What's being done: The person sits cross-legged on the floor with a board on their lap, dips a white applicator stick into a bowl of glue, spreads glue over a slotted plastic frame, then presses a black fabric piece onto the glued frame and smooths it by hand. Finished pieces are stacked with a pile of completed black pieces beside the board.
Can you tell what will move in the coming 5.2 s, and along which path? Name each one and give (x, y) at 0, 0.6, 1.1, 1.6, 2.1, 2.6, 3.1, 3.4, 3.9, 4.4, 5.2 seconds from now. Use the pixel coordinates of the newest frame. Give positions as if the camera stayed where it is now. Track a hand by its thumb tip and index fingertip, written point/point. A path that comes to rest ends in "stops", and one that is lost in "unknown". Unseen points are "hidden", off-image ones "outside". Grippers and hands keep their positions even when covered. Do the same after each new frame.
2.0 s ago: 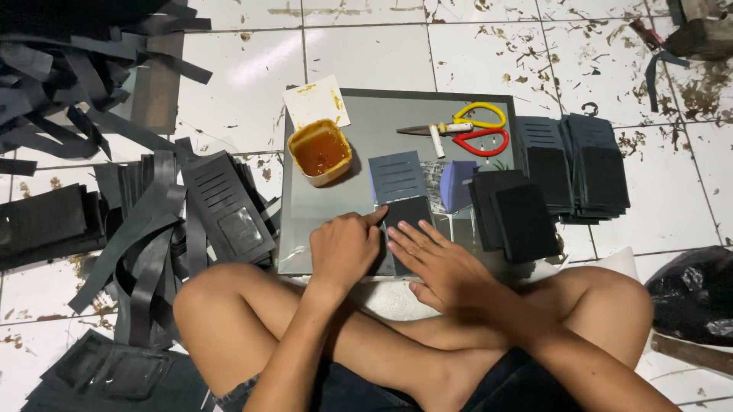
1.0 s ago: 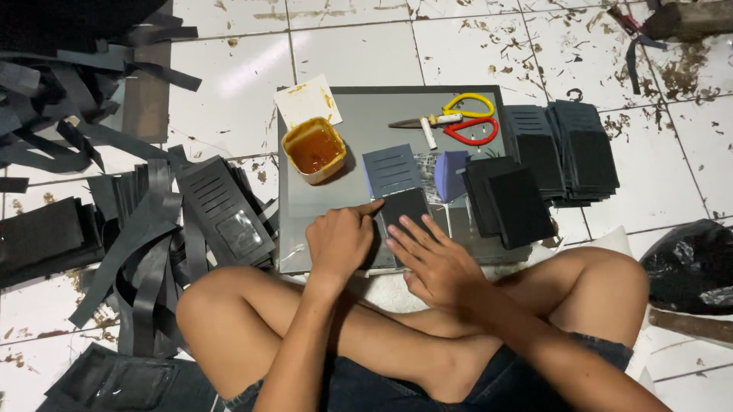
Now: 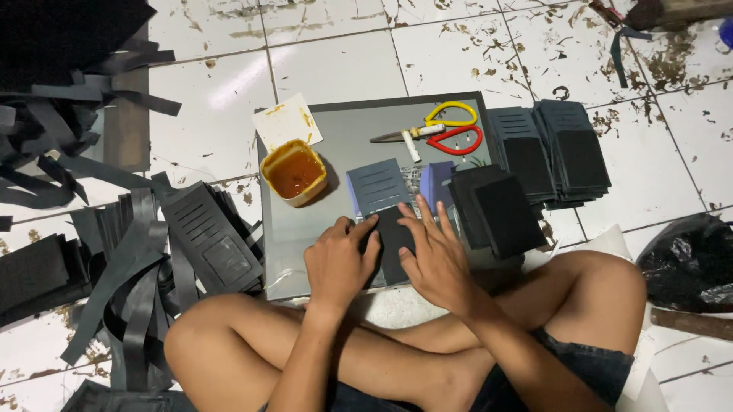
left hand: (373, 235)/(375, 223) (387, 231)/(398, 207) (389, 230)/(405, 210) (386, 230)/(406, 209) (387, 233)/(407, 210) (388, 232)/(408, 210) (387, 232)/(408, 211) (384, 228)/(406, 211) (373, 242)/(389, 227) (364, 243)/(371, 250) (355, 233)/(358, 225)
right hand: (403, 250)/(401, 220) (412, 244)/(402, 210) (422, 283)/(422, 244) (431, 296)/(415, 256) (416, 296)/(396, 254) (410, 288)/(394, 251) (403, 293)/(388, 257) (397, 316)/(381, 276) (420, 273)/(407, 249) (401, 242)/(401, 238) (396, 273)/(372, 248)

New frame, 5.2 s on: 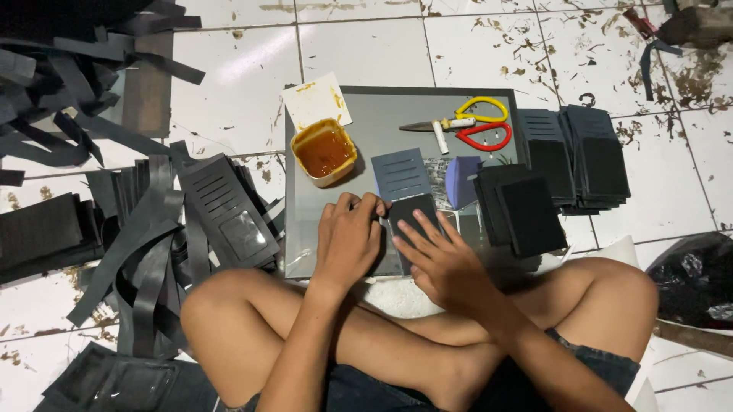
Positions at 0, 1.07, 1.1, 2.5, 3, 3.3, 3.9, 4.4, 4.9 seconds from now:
slotted grey panel with black fabric piece: (409, 205) (407, 209) (408, 209) (419, 203) (429, 205) (428, 204) (422, 210) stops
left hand: (377, 222)/(382, 214) (378, 223)/(383, 217) (377, 223)/(383, 217) (414, 229)/(424, 205) (418, 220)/(425, 202) (423, 218)/(427, 200) (396, 223)/(405, 227) (387, 220)/(394, 227) (388, 220)/(396, 224)
right hand: (413, 266)/(392, 239) (429, 238)/(424, 208) (429, 239)/(424, 207) (430, 291)/(427, 265) (449, 289)/(439, 277) (441, 287)/(435, 278) (441, 285)/(434, 274) (442, 284)/(433, 277) (439, 284)/(430, 278)

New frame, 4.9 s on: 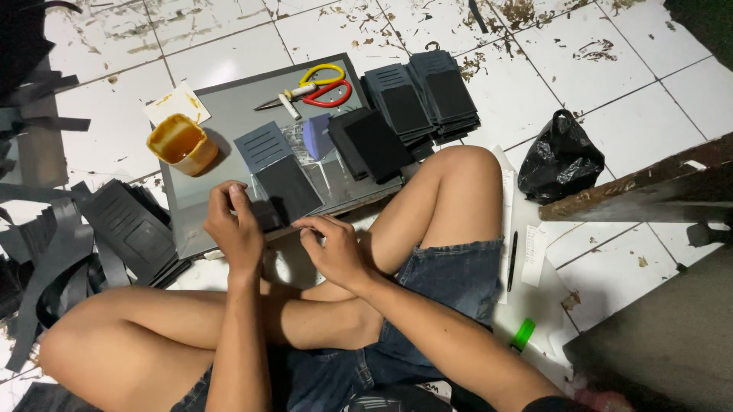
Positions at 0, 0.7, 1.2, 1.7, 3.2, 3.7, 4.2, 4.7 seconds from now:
slotted grey panel with black fabric piece: (278, 174) (278, 174) (278, 174) (272, 181) (269, 186) stops
left hand: (234, 185)/(246, 188) (232, 188)/(242, 194) (231, 188)/(238, 195) (252, 202)/(257, 187) (258, 202)/(251, 191) (264, 204)/(250, 190) (249, 200)/(252, 188) (239, 208)/(226, 184)
right hand: (305, 231)/(293, 227) (308, 230)/(294, 227) (312, 221)/(301, 208) (274, 205)/(264, 183) (288, 268)/(274, 233) (284, 257)/(277, 223) (313, 252)/(300, 239) (319, 214)/(319, 195)

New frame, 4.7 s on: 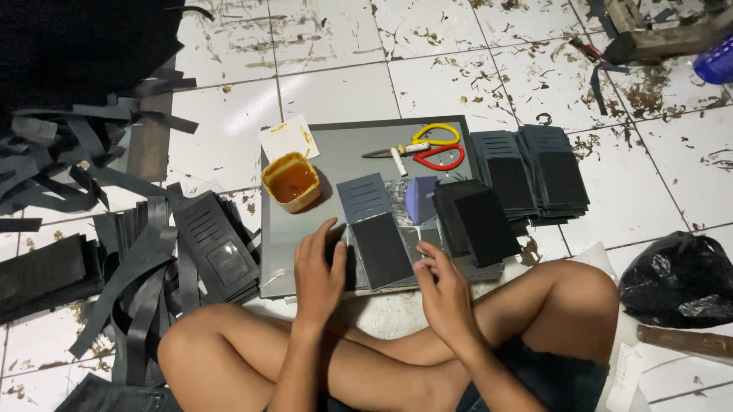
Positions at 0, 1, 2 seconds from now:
slotted grey panel with black fabric piece: (373, 229) (397, 259) (549, 145)
left hand: (341, 246)/(334, 220) (345, 265)/(338, 242) (367, 239)/(364, 214)
right hand: (419, 269)/(420, 248) (421, 289)/(420, 272) (565, 162)/(564, 149)

